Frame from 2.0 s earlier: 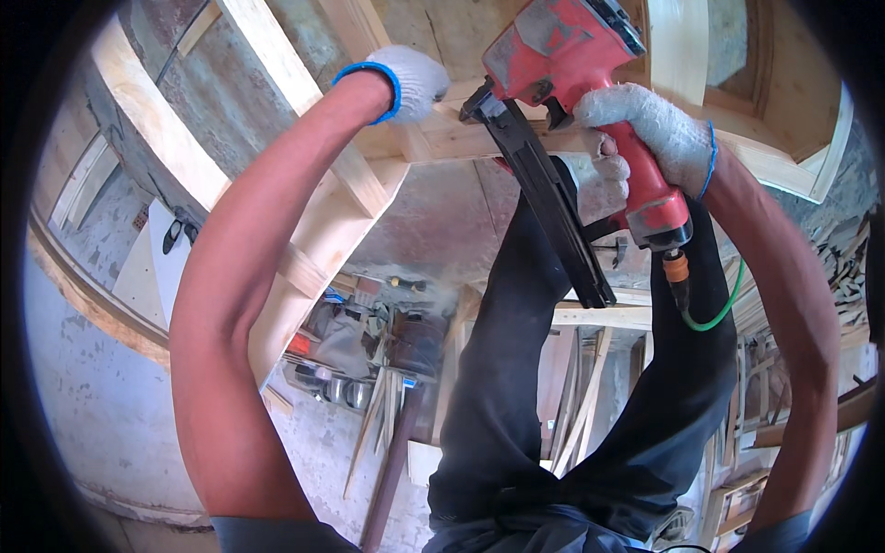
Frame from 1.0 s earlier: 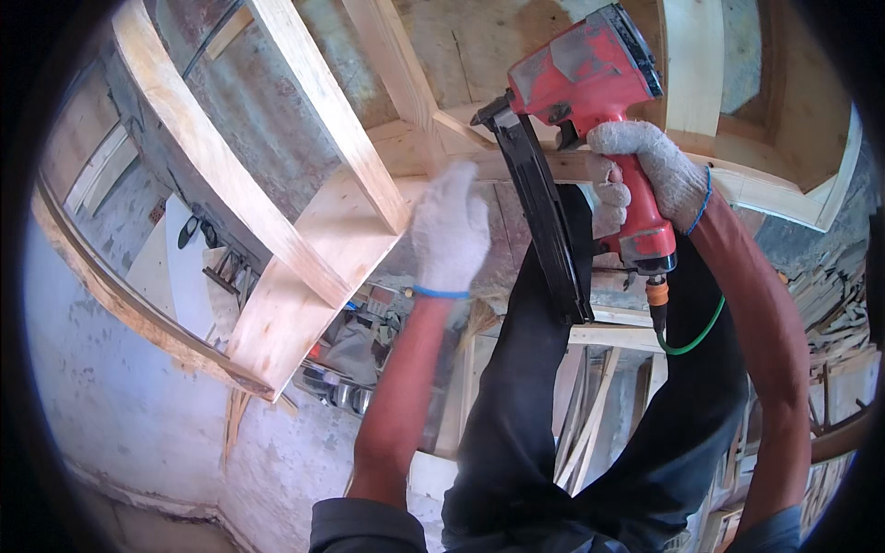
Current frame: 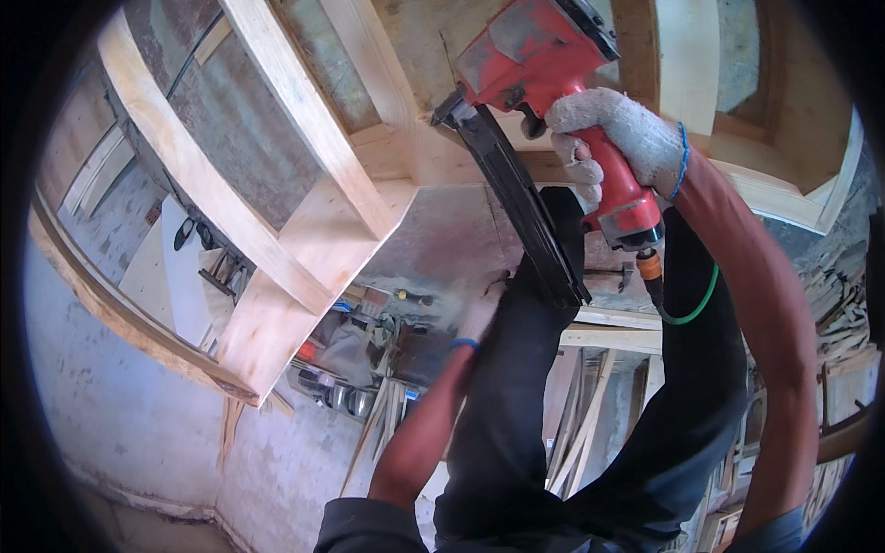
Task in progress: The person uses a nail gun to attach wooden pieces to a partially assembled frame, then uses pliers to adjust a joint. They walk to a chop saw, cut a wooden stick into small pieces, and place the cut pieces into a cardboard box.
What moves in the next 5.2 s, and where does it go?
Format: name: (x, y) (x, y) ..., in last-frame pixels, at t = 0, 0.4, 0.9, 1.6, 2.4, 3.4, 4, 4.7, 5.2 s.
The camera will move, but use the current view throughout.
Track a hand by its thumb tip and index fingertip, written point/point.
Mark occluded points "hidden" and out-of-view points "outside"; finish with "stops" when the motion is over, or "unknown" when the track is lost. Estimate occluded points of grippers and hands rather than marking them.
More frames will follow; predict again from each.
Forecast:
red pneumatic nail gun: (553, 105) (582, 118) (581, 127) (656, 139) (756, 213) (694, 276) stops
red-handled pliers: (514, 190) (514, 190) (514, 190) (514, 190) (514, 190) (576, 335) (530, 189) (517, 163) (518, 184)
left hand: (500, 285)/(502, 274) (502, 289)/(504, 275) (502, 288)/(506, 275) (513, 253)/(514, 247) (534, 177)/(517, 181) (586, 320)/(588, 318) (508, 165)/(519, 146) (490, 144)/(507, 129) (500, 159)/(510, 147)
right hand: (554, 116)/(572, 139) (588, 132)/(596, 147) (590, 139)/(602, 152) (667, 182)/(681, 196) (751, 244)/(768, 217) (624, 299)/(606, 268) (580, 236)/(586, 216) (557, 177)/(564, 164) (569, 203)/(586, 204)

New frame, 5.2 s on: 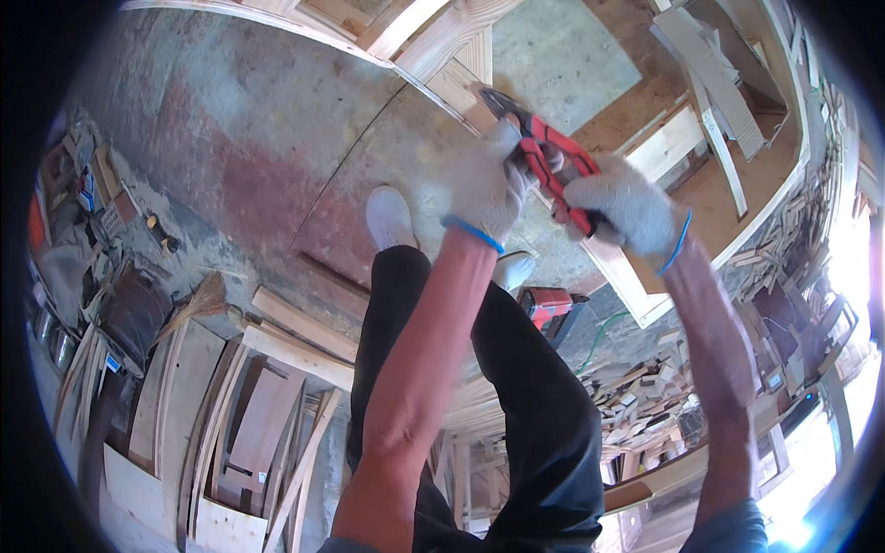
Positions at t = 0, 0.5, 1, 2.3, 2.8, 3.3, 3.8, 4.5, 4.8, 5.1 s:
red-handled pliers: (536, 145) (523, 160) (520, 162) (507, 158) (504, 151) (501, 150) (493, 150) (489, 154) (494, 155) (493, 169)
left hand: (501, 117)/(517, 118) (497, 143)/(514, 144) (497, 139)/(508, 142) (521, 154)/(530, 161) (513, 149)/(526, 164) (508, 149)/(522, 162) (500, 146)/(514, 161) (498, 158)/(510, 172) (506, 156)/(514, 167) (503, 171)/(512, 186)
right hand: (561, 192)/(556, 204) (538, 222)/(516, 204) (536, 224)/(513, 203) (500, 211)/(498, 194) (491, 205)/(492, 196) (485, 199)/(485, 191) (472, 197)/(475, 190) (475, 198)/(477, 194) (491, 204)/(490, 203) (476, 216)/(476, 207)

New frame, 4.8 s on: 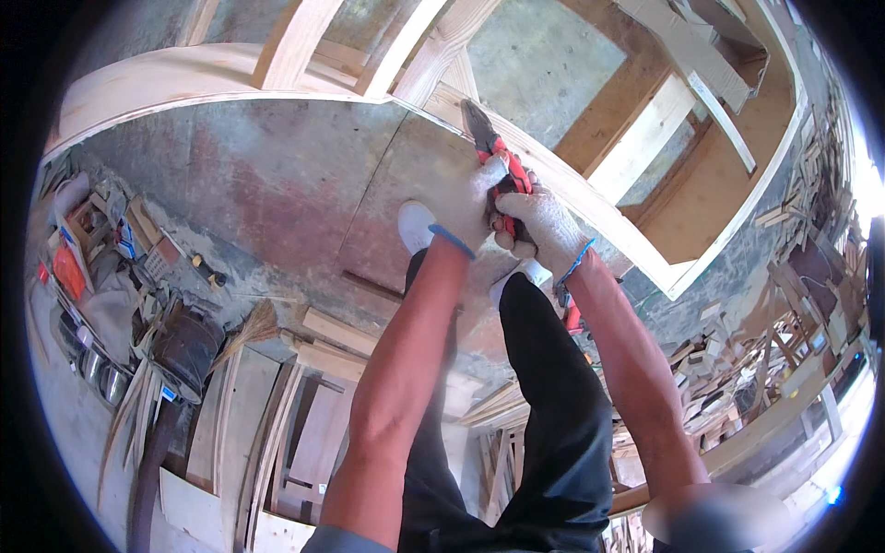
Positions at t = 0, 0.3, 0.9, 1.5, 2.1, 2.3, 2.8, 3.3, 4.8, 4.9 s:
red-handled pliers: (495, 159) (496, 171) (497, 166) (493, 170) (493, 175) (494, 172) (498, 170) (497, 167) (468, 129) (468, 145)
left hand: (504, 157)/(514, 166) (502, 172)/(515, 183) (489, 162)/(498, 166) (483, 162)/(502, 166) (482, 151)/(506, 159) (483, 147)/(506, 156) (485, 146)/(509, 153) (488, 146)/(509, 154) (482, 270)/(489, 267) (483, 265)/(491, 262)
right hand: (498, 202)/(498, 202) (488, 215)/(487, 207) (493, 218)/(480, 207) (486, 223)/(484, 219) (485, 230)/(482, 233) (486, 223)/(479, 220) (494, 212)/(492, 214) (490, 231)/(487, 205) (469, 177)/(470, 181) (463, 191)/(469, 202)

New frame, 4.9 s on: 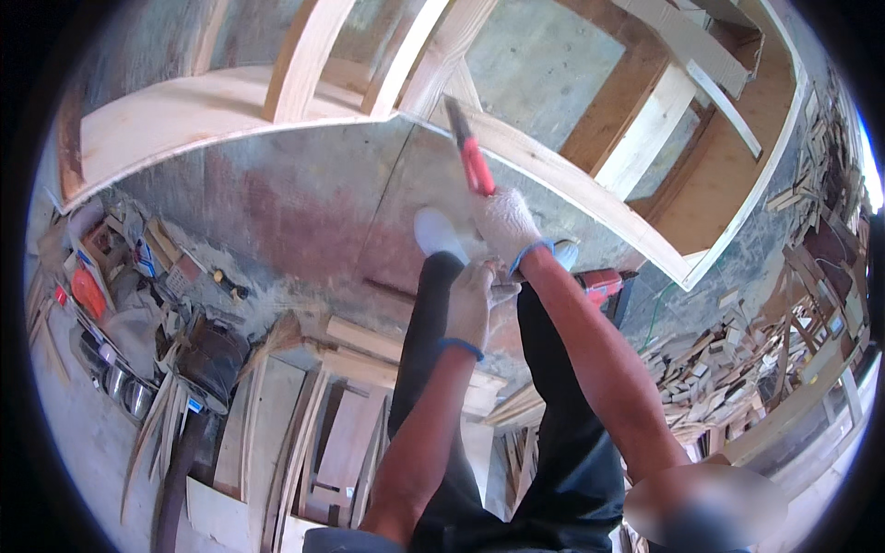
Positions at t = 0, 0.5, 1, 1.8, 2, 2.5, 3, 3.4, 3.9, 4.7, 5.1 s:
red-handled pliers: (470, 152) (420, 284) (373, 316) (373, 316) (373, 316) hidden hidden hidden hidden hidden hidden
open cardboard box with wood wedges: (700, 30) (700, 30) (700, 30) (698, 8) (723, 8) (841, 212) hidden hidden hidden hidden hidden
left hand: (494, 268)/(501, 264) (420, 253)/(425, 261) (374, 338)/(365, 329) (554, 350)/(555, 336) (568, 339)/(562, 325) (791, 227)/(776, 186) unknown
right hand: (469, 198)/(476, 208) (462, 332)/(468, 299) (608, 304)/(611, 303) (714, 51)/(708, 62) (715, 43)/(721, 58) (833, 232)/(821, 219) unknown

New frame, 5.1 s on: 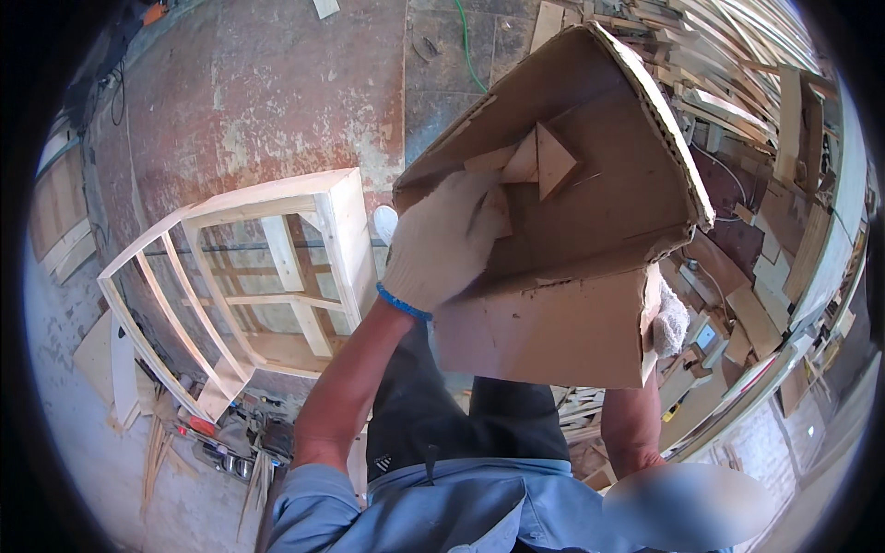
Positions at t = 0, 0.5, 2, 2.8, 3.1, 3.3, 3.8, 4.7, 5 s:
open cardboard box with wood wedges: (556, 210) (521, 178) outside outside outside outside outside hidden hidden
left hand: (486, 210)/(489, 180) (505, 335)/(506, 241) outside outside outside outside outside unknown
right hand: (617, 230)/(587, 214) (623, 223)/(588, 211) outside outside outside outside outside unknown

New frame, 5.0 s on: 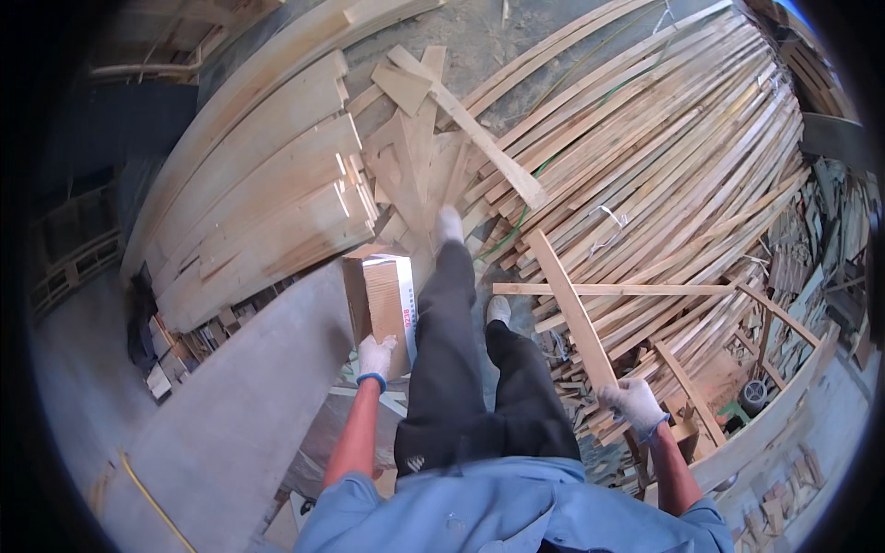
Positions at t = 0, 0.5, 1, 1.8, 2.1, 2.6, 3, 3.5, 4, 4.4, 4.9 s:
open cardboard box with wood wedges: (380, 307) (352, 219) (345, 97) outside outside outside hidden hidden hidden hidden hidden
flat wooden stick: (574, 315) (586, 149) (582, 131) (613, 124) outside hidden hidden hidden hidden hidden hidden
left hand: (392, 338)/(386, 337) (351, 245)/(346, 247) (326, 112)/(322, 117) outside outside unknown
right hand: (599, 389)/(600, 399) (609, 240)/(607, 253) (551, 196)/(558, 199) (591, 154)/(593, 181) (735, 29)/(726, 33) unknown

